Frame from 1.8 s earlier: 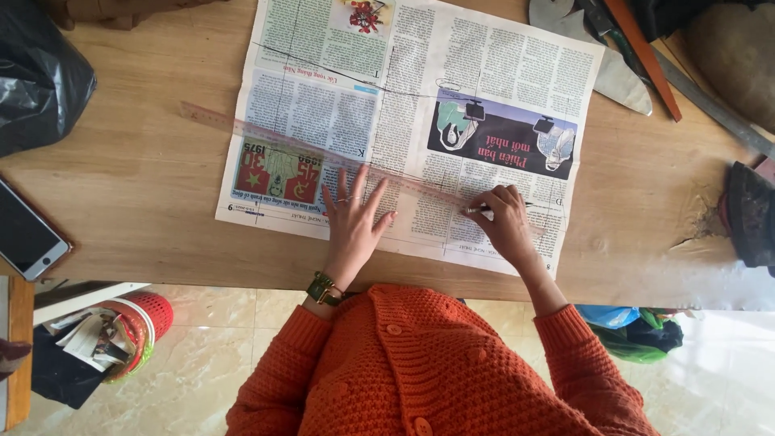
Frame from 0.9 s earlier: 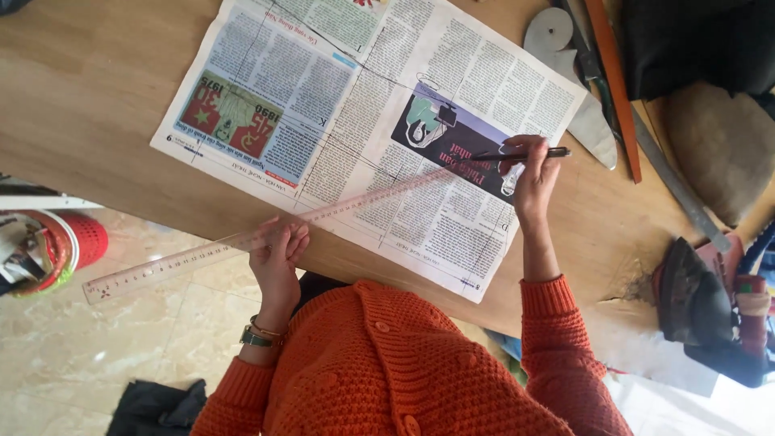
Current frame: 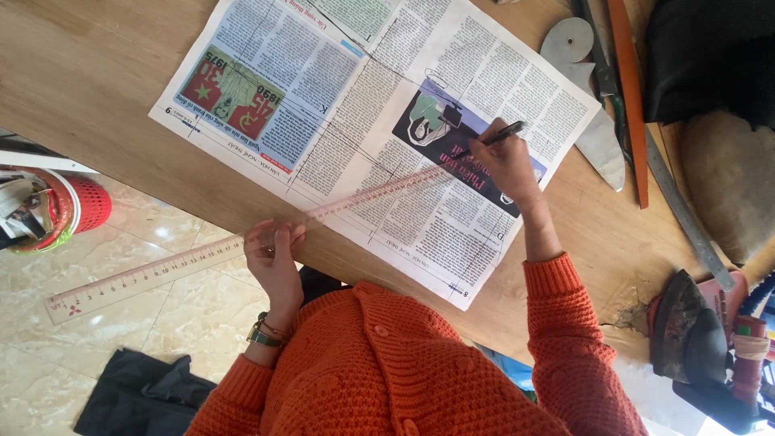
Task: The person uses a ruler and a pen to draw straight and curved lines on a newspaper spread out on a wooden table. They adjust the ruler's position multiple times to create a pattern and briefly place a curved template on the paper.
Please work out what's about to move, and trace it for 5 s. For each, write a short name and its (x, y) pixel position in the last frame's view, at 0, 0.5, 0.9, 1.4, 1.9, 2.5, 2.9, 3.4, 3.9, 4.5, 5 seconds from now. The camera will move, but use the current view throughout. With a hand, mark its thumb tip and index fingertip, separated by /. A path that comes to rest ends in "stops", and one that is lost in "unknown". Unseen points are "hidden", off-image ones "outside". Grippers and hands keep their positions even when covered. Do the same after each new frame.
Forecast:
clear plastic ruler with red markings: (291, 222) (283, 221) (284, 218) (286, 212) (287, 211) (277, 206) (274, 199) (267, 187) (337, 219) (400, 190) (511, 167)
black pen: (494, 138) (479, 145) (481, 151) (473, 161) (477, 161) (448, 167) (443, 170) (379, 210) (398, 227) (431, 238) (535, 219)
left hand: (280, 229)/(269, 221) (279, 221)/(267, 216) (283, 217)/(271, 210) (280, 217)/(271, 207) (278, 213)/(268, 205) (283, 205)/(271, 199) (280, 200)/(270, 192) (281, 188)/(269, 179) (235, 176)/(224, 163) (305, 181)/(293, 140) (313, 192)/(303, 136)
right hand: (470, 147)/(475, 144) (454, 156)/(459, 155) (453, 158)/(462, 157) (447, 166)/(453, 163) (447, 164)/(456, 162) (423, 173)/(434, 170) (422, 173)/(432, 172) (354, 205)/(352, 203) (381, 232)/(384, 224) (410, 230)/(423, 236) (523, 206)/(532, 218)

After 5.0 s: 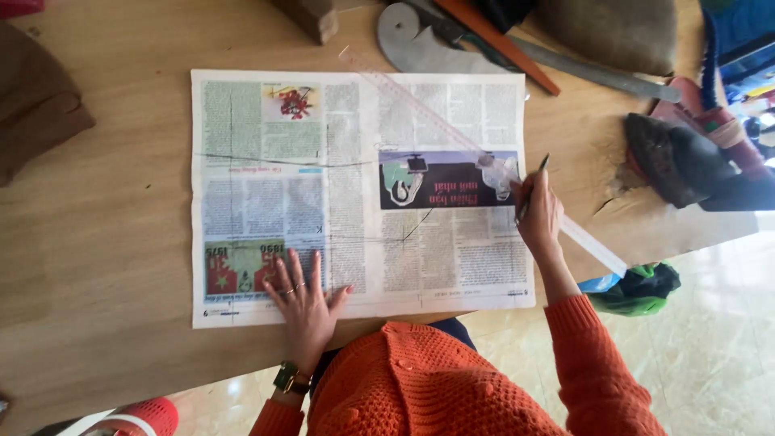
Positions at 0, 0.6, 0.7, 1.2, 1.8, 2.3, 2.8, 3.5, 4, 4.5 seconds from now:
clear plastic ruler with red markings: (484, 161) (510, 125) (523, 133) (544, 166) (393, 296) (369, 295) (393, 281) (380, 301) (395, 303) (388, 313)
black pen: (532, 189) (534, 160) (539, 157) (560, 193) (473, 295) (576, 178) (518, 196) (500, 171) (465, 150) (448, 156)
left hand: (350, 286)/(315, 250) (354, 290)/(318, 251) (355, 285)/(319, 250) (353, 284)/(315, 248) (354, 286)/(360, 267) (345, 302)/(348, 300) (376, 311)/(369, 312) (369, 324)/(356, 333) (387, 328)/(376, 319) (379, 333)/(375, 335)
right hand: (515, 185)/(529, 189) (539, 167)/(536, 162) (531, 156)/(536, 159) (538, 183)/(554, 193) (451, 292)/(463, 297) (576, 169)/(554, 156) (497, 209)/(511, 199) (477, 175)/(471, 169) (443, 158)/(441, 167) (435, 171)/(439, 175)

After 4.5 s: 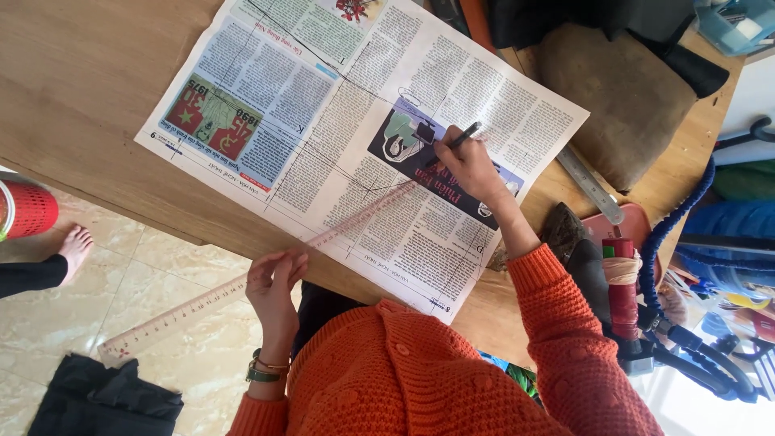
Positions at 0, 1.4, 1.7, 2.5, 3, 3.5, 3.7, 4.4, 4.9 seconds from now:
clear plastic ruler with red markings: (309, 248) (292, 240) (289, 235) (345, 240) (373, 227) (356, 216) (355, 221) stops
black pen: (454, 143) (437, 155) (431, 158) (418, 270) (410, 269) (390, 261) (388, 266) (397, 263) (405, 257)
newspaper: (358, 134) (358, 134) (358, 134) (358, 134) (384, 146) (396, 150) (351, 133) (363, 135) (367, 136)
left hand: (289, 258)/(283, 257) (282, 244)/(275, 240) (281, 239)/(276, 235) (291, 206)/(298, 191) (250, 100)/(206, 73) (233, 99)/(225, 102) (169, 93)/(157, 98) (190, 72)/(186, 79) (195, 90)/(176, 88)
right hand: (434, 149)/(435, 156) (420, 162)/(428, 164) (406, 170)/(418, 177) (399, 266)/(402, 261) (394, 263)/(400, 263) (379, 256)/(382, 259) (379, 262)/(380, 262) (381, 256)/(386, 258) (388, 253)/(395, 255)

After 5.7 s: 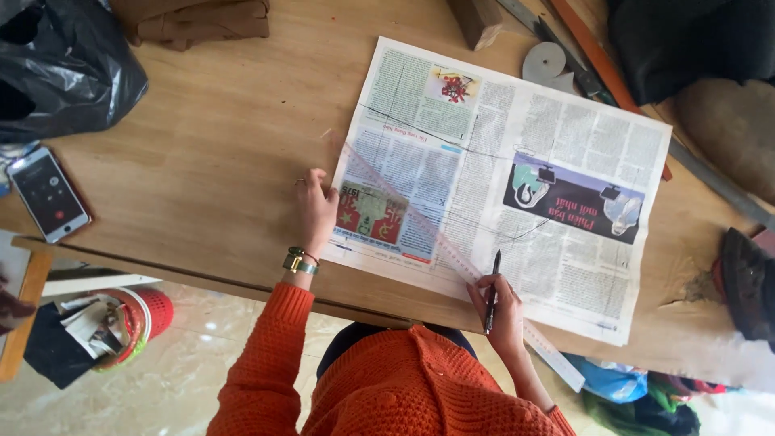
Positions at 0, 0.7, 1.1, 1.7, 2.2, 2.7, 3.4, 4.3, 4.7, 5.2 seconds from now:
clear plastic ruler with red markings: (458, 259) (303, 131) (311, 197) (343, 208) (338, 210) (336, 210) (338, 215) (340, 214) (337, 215) (334, 211)
black pen: (492, 292) (424, 259) (447, 270) (434, 233) (427, 127) (421, 122) stops
left hand: (332, 189)/(324, 176) (349, 197)/(365, 190) (311, 219)/(316, 220) (332, 230)/(335, 202) (330, 226)/(335, 198) (329, 226)/(333, 195) (332, 228)/(336, 197) (336, 230)/(336, 198) (334, 229)/(336, 198) (328, 224)/(332, 197)
right hand: (470, 288)/(479, 288) (394, 259)/(409, 257) (433, 261)/(425, 244) (435, 232)/(423, 222) (436, 125)/(428, 121) (426, 120)/(419, 116) (421, 115)/(414, 112) (410, 119)/(406, 119) (421, 117)/(413, 116) (418, 115)/(414, 115)

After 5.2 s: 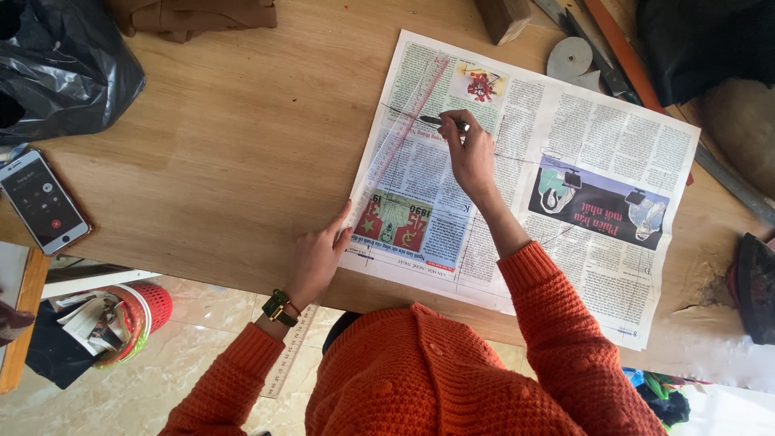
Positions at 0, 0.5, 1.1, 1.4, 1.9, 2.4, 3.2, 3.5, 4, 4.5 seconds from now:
black pen: (442, 122) (445, 114) (409, 167) (405, 177) (424, 144) (405, 174) (405, 175) (381, 227) (383, 225) (404, 239)
right hand: (446, 118)/(440, 117) (446, 110)/(441, 109) (402, 163)/(400, 168) (396, 176)/(398, 179) (425, 137)/(420, 143) (398, 173)/(398, 176) (399, 171)/(401, 175) (377, 227)/(380, 227) (368, 222)/(376, 230) (417, 229)/(402, 240)

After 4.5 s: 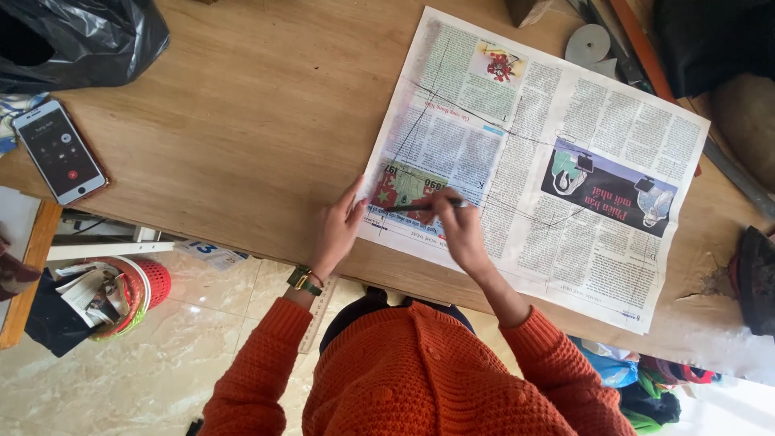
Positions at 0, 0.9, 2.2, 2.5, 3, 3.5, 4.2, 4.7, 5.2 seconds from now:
clear plastic ruler with red markings: (367, 188) (358, 201) (361, 197) (360, 194) (360, 192) (353, 190) (271, 195) (320, 214) (369, 163)
black pen: (421, 206) (438, 209) (399, 178) (403, 160) (392, 182) (387, 225) (672, 319) (532, 227) (471, 104)
left hand: (362, 202)/(362, 177) (354, 220)/(355, 193) (352, 213)/(351, 189) (351, 216)/(351, 189) (352, 215)/(353, 189) (348, 213)/(344, 188) (273, 232)/(274, 208) (321, 238)/(313, 211) (367, 174)/(373, 145)
right hand: (435, 196)/(419, 208) (442, 213)/(432, 202) (388, 181)/(388, 181) (394, 161)/(394, 162) (376, 187)/(379, 184) (372, 229)/(374, 231) (664, 310)/(666, 305) (546, 225)/(531, 214) (481, 103)/(472, 97)

